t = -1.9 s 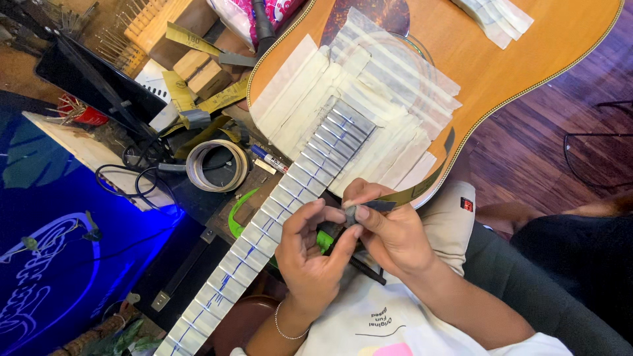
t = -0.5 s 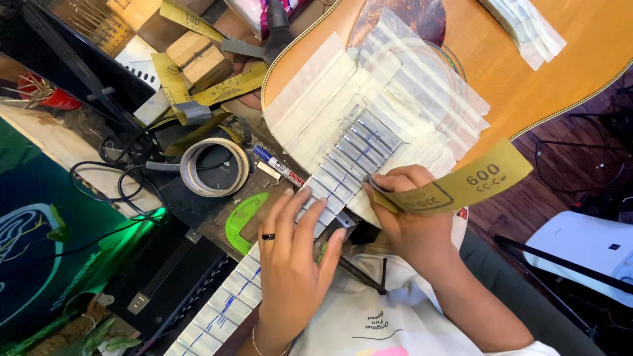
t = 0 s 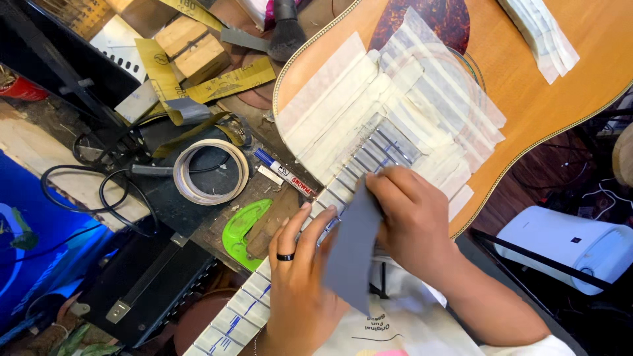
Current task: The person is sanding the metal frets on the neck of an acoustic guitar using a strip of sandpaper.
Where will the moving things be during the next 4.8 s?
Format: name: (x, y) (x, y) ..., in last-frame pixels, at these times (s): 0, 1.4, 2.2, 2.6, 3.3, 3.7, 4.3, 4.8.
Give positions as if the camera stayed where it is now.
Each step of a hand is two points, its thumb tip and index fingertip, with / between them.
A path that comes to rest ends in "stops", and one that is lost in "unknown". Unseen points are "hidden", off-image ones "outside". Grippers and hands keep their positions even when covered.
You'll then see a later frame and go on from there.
yellow and grey 600-grit sandpaper strip: (354, 242) (382, 228) (350, 192) (300, 206) (412, 204) (336, 187) (399, 210) (331, 170)
left hand: (356, 268)/(340, 229) (357, 250)/(348, 224) stops
right hand: (371, 193)/(370, 180) (384, 209)/(380, 194) (365, 185)/(373, 190) (366, 182)/(369, 172) (379, 210)/(380, 196) (370, 188)/(368, 180) (382, 206)/(379, 195) (367, 190)/(357, 175)

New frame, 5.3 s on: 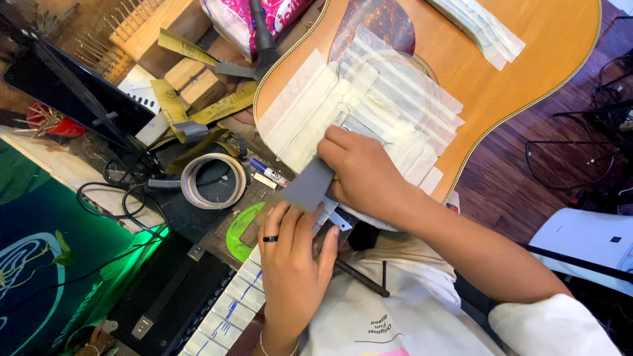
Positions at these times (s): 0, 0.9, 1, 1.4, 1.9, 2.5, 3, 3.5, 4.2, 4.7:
yellow and grey 600-grit sandpaper strip: (310, 184) (353, 228) (308, 226) (366, 227) (386, 206) (346, 227) (360, 226) (383, 193) (370, 224) (430, 219)
left hand: (334, 228)/(320, 208) (332, 231)/(326, 207) (338, 228)/(323, 206) (336, 230)/(325, 209) (337, 229)/(325, 208) (318, 256)/(325, 207) (337, 228)/(327, 208) (337, 228)/(325, 206) (335, 229)/(322, 208) (329, 226)/(322, 206)
right hand: (342, 173)/(338, 165) (362, 191)/(359, 187) (354, 192)/(351, 179) (369, 195)/(361, 186) (367, 200)/(365, 192) (373, 195)/(367, 194) (369, 195)/(361, 189) (370, 203)/(360, 189) (376, 199)/(366, 191) (355, 192)/(357, 184)

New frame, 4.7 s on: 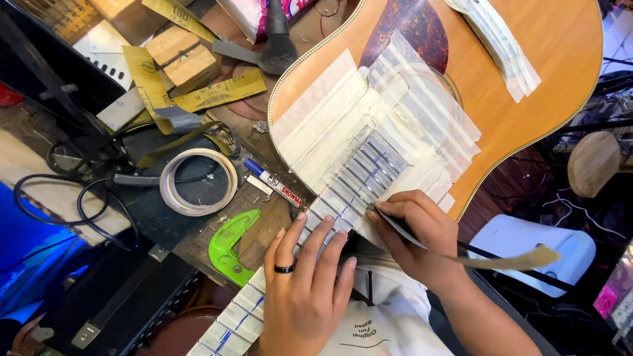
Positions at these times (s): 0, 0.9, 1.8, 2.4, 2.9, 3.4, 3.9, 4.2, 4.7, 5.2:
yellow and grey 600-grit sandpaper strip: (460, 259) (422, 263) (369, 178) (452, 208) (405, 210) outside outside outside outside outside
left hand: (353, 258)/(344, 234) (345, 257)/(344, 234) (352, 258)/(348, 237) (355, 250)/(344, 228) (351, 253)/(340, 219) outside outside outside outside outside
right hand: (376, 217)/(380, 209) (366, 209)/(372, 207) (357, 195)/(358, 200) (357, 231)/(359, 230) (339, 235)/(340, 217) outside outside outside outside outside

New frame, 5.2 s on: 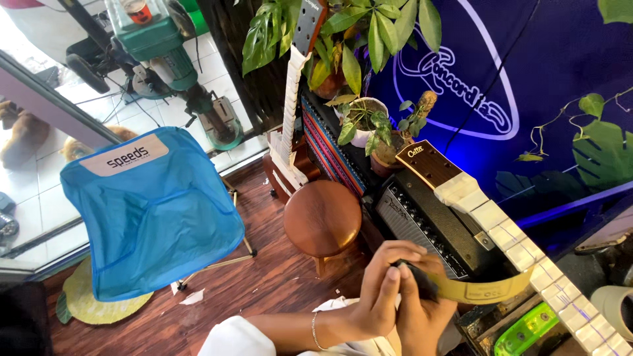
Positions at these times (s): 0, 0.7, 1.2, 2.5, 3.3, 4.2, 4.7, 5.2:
yellow and grey 600-grit sandpaper strip: (475, 291) (494, 297) (533, 311) (582, 337) (585, 347) outside outside outside
left hand: (391, 270)/(417, 259) (408, 273)/(431, 262) (438, 277)/(463, 265) (485, 288)/(513, 279) (480, 287)/(508, 281) outside outside outside
right hand: (405, 266)/(404, 263) (416, 271)/(414, 270) (445, 272)/(442, 274) (483, 281)/(478, 286) (480, 281)/(476, 293) outside outside outside

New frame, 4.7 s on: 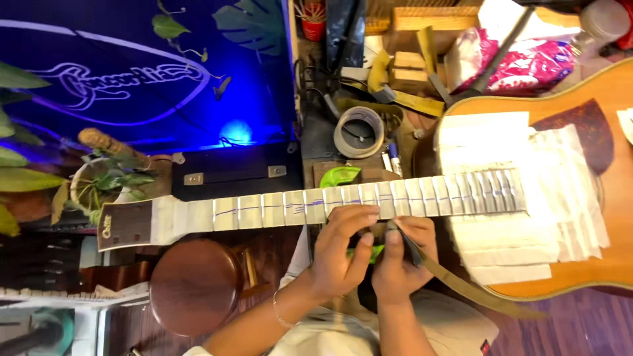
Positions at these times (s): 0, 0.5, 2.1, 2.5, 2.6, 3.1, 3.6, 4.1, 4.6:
yellow and grey 600-grit sandpaper strip: (460, 284) (473, 265) (444, 168) (393, 221) (388, 236) (410, 283) (555, 312) (592, 316) outside
left hand: (367, 238)/(374, 220) (383, 227)/(390, 216) (364, 211)/(354, 199) (357, 208)/(346, 177) (344, 211)/(341, 185) (319, 231)/(325, 216) (335, 221)/(325, 217) (496, 273)/(499, 256) (532, 316)/(528, 282)
right hand: (397, 235)/(395, 230) (400, 215)/(401, 222) (404, 158)/(430, 166) (349, 211)/(364, 206) (337, 221)/(349, 217) (318, 248)/(324, 248) (465, 258)/(467, 251) (542, 287)/(530, 278) (560, 319)/(551, 308)

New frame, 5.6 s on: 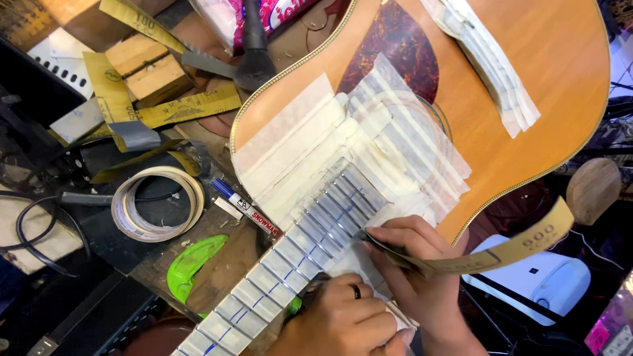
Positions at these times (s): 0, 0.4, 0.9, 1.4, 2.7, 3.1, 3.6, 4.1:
yellow and grey 600-grit sandpaper strip: (475, 262) (459, 275) (442, 279) (386, 181) (429, 227) outside outside outside
left hand: (410, 323)/(378, 333) (379, 318)/(361, 333) (370, 324)/(350, 335) (327, 335)/(328, 351) outside outside outside outside
right hand: (368, 244)/(373, 234) (347, 260)/(356, 247) (340, 254)/(347, 250) (305, 226)/(309, 210) (350, 266)/(355, 265) outside outside outside

